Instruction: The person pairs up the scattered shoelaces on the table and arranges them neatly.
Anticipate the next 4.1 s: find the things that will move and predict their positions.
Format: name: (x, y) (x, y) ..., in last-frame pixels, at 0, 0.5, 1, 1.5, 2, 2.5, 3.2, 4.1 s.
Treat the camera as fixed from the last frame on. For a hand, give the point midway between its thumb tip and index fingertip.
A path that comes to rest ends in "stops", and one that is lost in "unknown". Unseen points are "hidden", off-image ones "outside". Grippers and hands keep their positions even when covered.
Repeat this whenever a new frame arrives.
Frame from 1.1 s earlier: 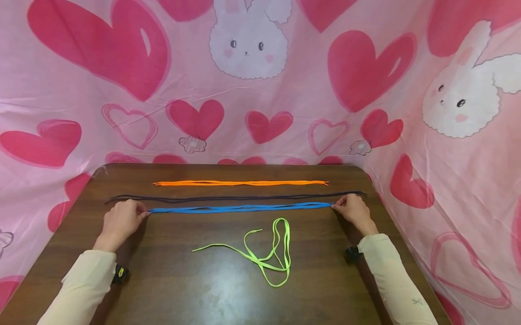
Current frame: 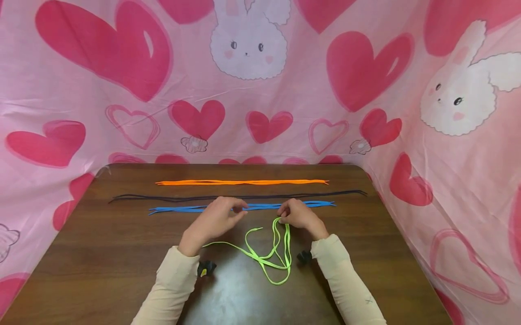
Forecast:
neon green shoelace: (287, 260) (281, 255) (276, 247) (278, 228) (282, 215) (280, 206) (260, 214) (238, 227)
left hand: (247, 214) (264, 220) (257, 230) (251, 220) (246, 211) (228, 203) (184, 215) (141, 223)
right hand: (280, 221) (269, 228) (258, 227) (269, 230) (283, 223) (300, 217) (320, 222) (336, 232)

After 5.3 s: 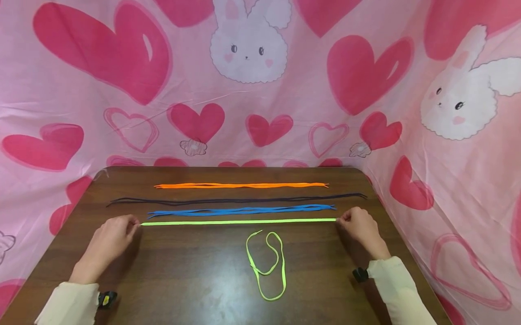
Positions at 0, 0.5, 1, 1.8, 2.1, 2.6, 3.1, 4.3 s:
neon green shoelace: (283, 277) (283, 277) (283, 277) (283, 277) (283, 277) (283, 277) (283, 274) (279, 245)
left hand: (134, 229) (139, 231) (141, 232) (144, 230) (173, 230) (222, 231) (245, 228) (244, 225)
right hand: (341, 225) (339, 221) (340, 221) (340, 219) (325, 222) (286, 237) (268, 239) (261, 230)

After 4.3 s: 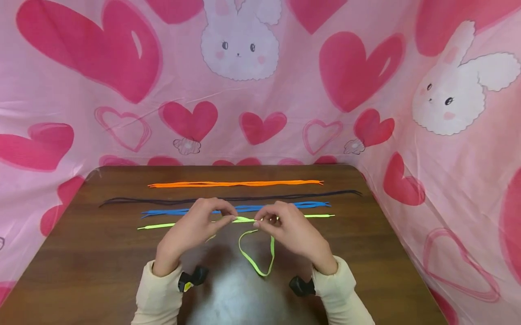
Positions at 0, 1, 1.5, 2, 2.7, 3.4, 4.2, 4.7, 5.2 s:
neon green shoelace: (272, 242) (269, 214) (269, 208) (267, 202) (254, 196) (250, 203) (244, 213) (242, 220) (241, 225)
left hand: (236, 223) (229, 211) (222, 205) (213, 195) (196, 195) (175, 205) (146, 217) (134, 226) (131, 235)
right hand: (254, 227) (268, 221) (280, 215) (288, 212) (304, 203) (320, 206) (341, 210) (346, 222) (343, 226)

